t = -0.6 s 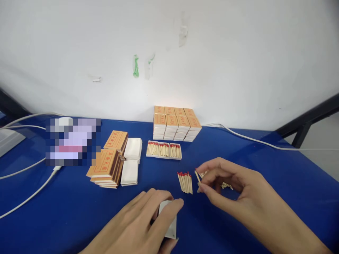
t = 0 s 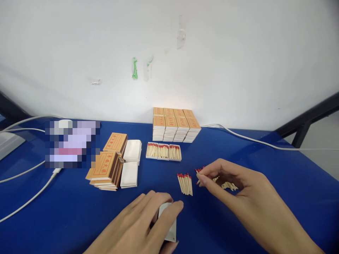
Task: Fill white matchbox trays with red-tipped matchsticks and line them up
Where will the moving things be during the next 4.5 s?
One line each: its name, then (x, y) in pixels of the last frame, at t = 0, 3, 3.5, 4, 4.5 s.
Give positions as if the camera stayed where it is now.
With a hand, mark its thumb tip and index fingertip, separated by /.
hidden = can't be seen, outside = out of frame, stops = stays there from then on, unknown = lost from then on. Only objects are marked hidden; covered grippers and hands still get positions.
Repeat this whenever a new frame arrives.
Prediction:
red-tipped matchstick: hidden (200, 176) (203, 175) (192, 182) hidden
right hand: (197, 175)/(199, 179) (205, 175)/(206, 184) (204, 171)/(211, 184) (194, 177)/(204, 195) (200, 178)/(207, 189)

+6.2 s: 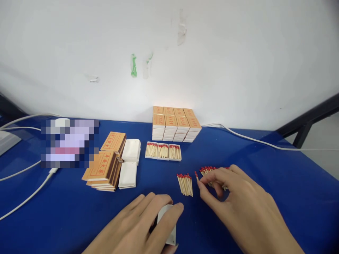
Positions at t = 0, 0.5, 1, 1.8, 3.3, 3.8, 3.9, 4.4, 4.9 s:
red-tipped matchstick: (198, 181) (191, 186) (197, 194) (195, 214) (178, 215) (179, 244) (180, 247) (189, 188) (194, 182)
right hand: (201, 180)/(208, 191) (193, 183)/(199, 197) (194, 176)/(198, 187) (198, 211)/(199, 216) (185, 217)/(191, 219) (178, 252)/outside outside (188, 189)/(193, 199) (192, 181)/(196, 192)

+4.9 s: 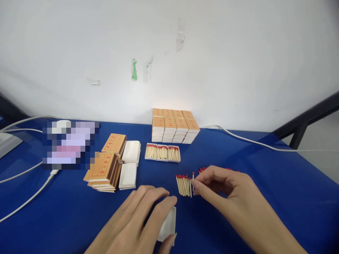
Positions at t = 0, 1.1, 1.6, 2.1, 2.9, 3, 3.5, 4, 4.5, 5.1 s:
red-tipped matchstick: hidden hidden hidden (204, 177) (195, 184) (195, 184) (196, 188) hidden hidden hidden
red-tipped matchstick: hidden hidden hidden hidden hidden hidden hidden (200, 186) (192, 186) hidden
right hand: (192, 182)/(195, 192) (191, 186)/(196, 195) (186, 184)/(191, 192) (204, 174)/(206, 179) (195, 183)/(203, 197) (194, 183)/(200, 195) (203, 170)/(206, 181) (200, 185)/(209, 193) (191, 180)/(197, 193) (209, 174)/(213, 182)

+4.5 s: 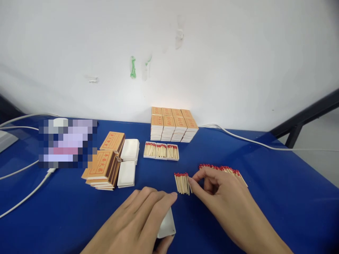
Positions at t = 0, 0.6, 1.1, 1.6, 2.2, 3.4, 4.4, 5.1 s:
red-tipped matchstick: hidden (202, 177) (203, 177) (204, 177) (189, 182) hidden hidden hidden
left hand: (158, 220)/(174, 198) (159, 218)/(174, 197) (160, 219)/(173, 197) (160, 218)/(174, 196) (158, 219)/(174, 199) (158, 220)/(173, 197) (161, 217)/(174, 196) (166, 234)/(178, 202)
right hand: (189, 178)/(195, 191) (207, 172)/(211, 181) (208, 170)/(217, 187) (207, 171)/(216, 186) (190, 177)/(197, 193) (191, 179)/(195, 193) (186, 178)/(193, 194) (200, 175)/(206, 185)

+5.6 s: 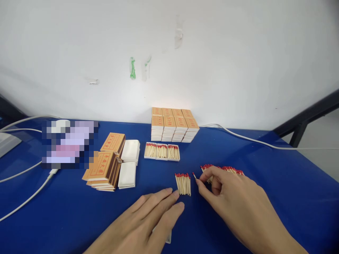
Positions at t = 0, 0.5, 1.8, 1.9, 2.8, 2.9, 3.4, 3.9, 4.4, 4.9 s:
red-tipped matchstick: (197, 180) (188, 185) hidden hidden hidden hidden hidden hidden hidden hidden
red-tipped matchstick: hidden hidden (204, 178) (204, 178) (191, 182) (193, 187) (192, 192) (189, 182) hidden hidden
left hand: (161, 237)/(181, 207) (166, 241)/(179, 204) (168, 237)/(178, 203) (168, 237)/(178, 202) (173, 237)/(178, 203) stops
right hand: (197, 178)/(204, 187) (188, 178)/(195, 191) (201, 164)/(208, 179) (203, 168)/(210, 178) (190, 171)/(196, 184) (194, 168)/(200, 183) (195, 189)/(199, 197) (191, 178)/(193, 189) (195, 173)/(200, 186) (207, 177)/(214, 184)

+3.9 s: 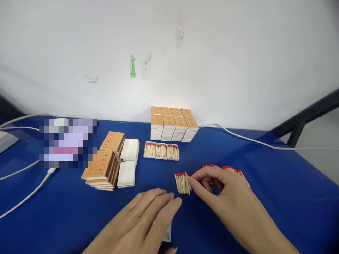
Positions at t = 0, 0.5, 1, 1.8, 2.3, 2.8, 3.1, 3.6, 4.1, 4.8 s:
red-tipped matchstick: hidden hidden (204, 176) (187, 182) (188, 184) hidden hidden hidden hidden hidden
red-tipped matchstick: hidden hidden hidden hidden hidden hidden hidden hidden (201, 175) (189, 181)
right hand: (190, 177)/(193, 188) (195, 172)/(200, 186) (207, 176)/(214, 183) (187, 181)/(195, 197) (191, 184)/(198, 194) (191, 189)/(195, 180) (196, 173)/(196, 169) (200, 172)/(191, 163) (204, 172)/(209, 181) (189, 177)/(195, 190)

